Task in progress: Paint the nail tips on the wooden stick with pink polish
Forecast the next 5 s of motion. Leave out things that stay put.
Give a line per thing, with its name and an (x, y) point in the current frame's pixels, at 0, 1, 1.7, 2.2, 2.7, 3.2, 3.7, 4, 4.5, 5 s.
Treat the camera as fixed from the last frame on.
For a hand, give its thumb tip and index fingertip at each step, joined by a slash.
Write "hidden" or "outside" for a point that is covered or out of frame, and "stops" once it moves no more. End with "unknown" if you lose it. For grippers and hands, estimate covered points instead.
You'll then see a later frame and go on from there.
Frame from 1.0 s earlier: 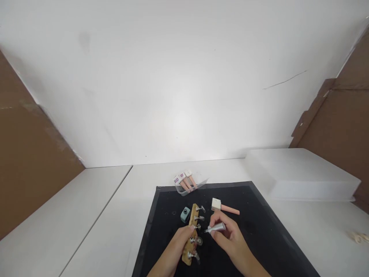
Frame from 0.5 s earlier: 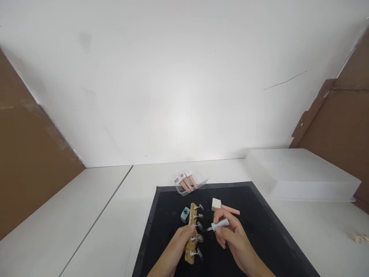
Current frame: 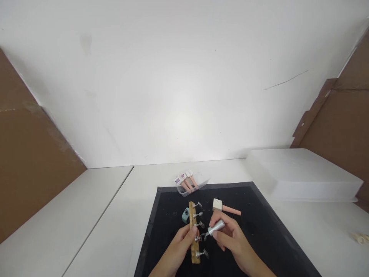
wooden stick with nail tips: (194, 232) (196, 231) (196, 231) (196, 231) (195, 231) (197, 234) (195, 236) (195, 235) (188, 228) (177, 217)
silver nail polish brush cap: (216, 228) (218, 224) (218, 224) (218, 223) (218, 222) (222, 217) (218, 215) (218, 215) (217, 215) (211, 219)
left hand: (196, 226)/(200, 226) (202, 230)/(204, 237) (202, 230)/(204, 237) (202, 229)/(204, 236) (202, 230)/(203, 234) (203, 232)/(205, 238) (196, 227)/(199, 234) (196, 227)/(199, 233) (190, 220)/(194, 227) (178, 209)/(183, 211)
right hand: (209, 232)/(211, 230) (210, 225)/(213, 230) (210, 226)/(210, 229) (210, 222)/(210, 226) (211, 222)/(210, 225) (217, 216)/(215, 215) (215, 218)/(211, 213) (214, 216)/(211, 213) (213, 217)/(209, 213) (207, 221)/(202, 214)

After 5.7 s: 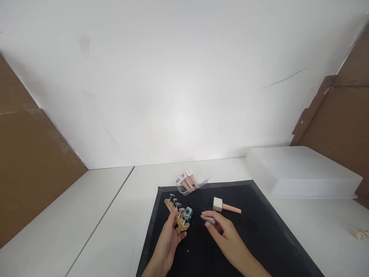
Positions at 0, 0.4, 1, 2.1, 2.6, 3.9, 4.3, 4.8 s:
wooden stick with nail tips: (176, 215) (177, 215) (179, 217) (182, 220) (179, 218) (178, 218) (184, 226) (194, 238)
silver nail polish brush cap: (209, 219) (209, 219) (209, 218) (208, 216) (196, 210) (200, 199) (211, 198) (214, 214)
teal nail polish bottle: (188, 214) (189, 216) (193, 218) (197, 218) stops
left hand: (179, 207)/(182, 212) (179, 208)/(183, 214) (179, 209)/(186, 216) (182, 212)/(190, 222) (179, 209)/(185, 222) (178, 209)/(183, 222) (185, 218)/(192, 224) (195, 233)/(200, 236)
right hand: (206, 221)/(200, 215) (206, 220)/(201, 215) (206, 218)/(201, 216) (206, 217)/(201, 213) (194, 211)/(194, 218) (197, 197)/(197, 204) (211, 192)/(206, 198) (217, 210)/(208, 211)

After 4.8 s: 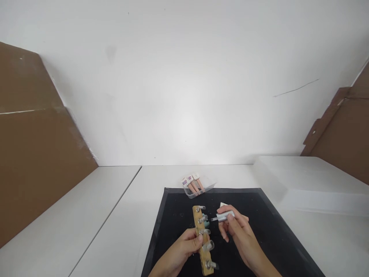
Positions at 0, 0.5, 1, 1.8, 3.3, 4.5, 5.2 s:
right hand: (227, 212)/(217, 213) (227, 216)/(216, 217) (223, 222)/(217, 220) (224, 217)/(219, 218) (223, 208)/(217, 215) (220, 211)/(217, 214) (220, 218)/(219, 219)

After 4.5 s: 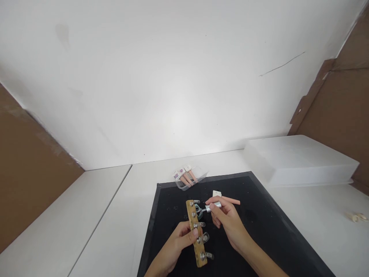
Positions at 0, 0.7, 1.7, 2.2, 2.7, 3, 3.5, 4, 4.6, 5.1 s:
right hand: (209, 202)/(206, 205) (209, 210)/(207, 211) (210, 214)/(210, 223) (211, 211)/(210, 222) (211, 210)/(212, 219) (212, 206)/(212, 206) (211, 205)/(208, 207) (208, 205)/(206, 205) (209, 205)/(209, 206) (209, 206)/(208, 208)

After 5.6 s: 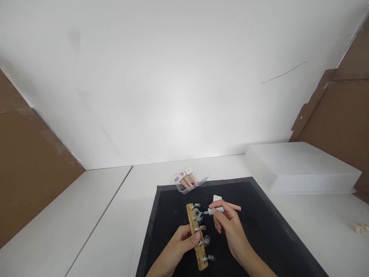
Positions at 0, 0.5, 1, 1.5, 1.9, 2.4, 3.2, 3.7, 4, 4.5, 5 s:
left hand: (201, 232)/(203, 237) (203, 230)/(205, 235) (203, 232)/(204, 235) (202, 229)/(203, 234) (201, 230)/(202, 233) (202, 231)/(203, 235) (202, 230)/(204, 236) (203, 231)/(203, 239) (200, 225)/(202, 232) (196, 223)/(199, 227) (197, 223)/(200, 228)

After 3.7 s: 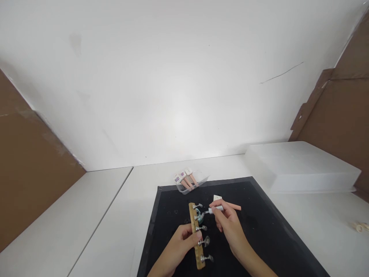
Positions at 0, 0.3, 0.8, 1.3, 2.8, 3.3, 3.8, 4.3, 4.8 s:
left hand: (203, 230)/(203, 238) (200, 225)/(202, 232) (196, 223)/(199, 226) (197, 223)/(200, 228) (199, 224)/(200, 230) (200, 225)/(202, 231) (201, 224)/(202, 233) (202, 226)/(202, 235) (201, 228)/(203, 233)

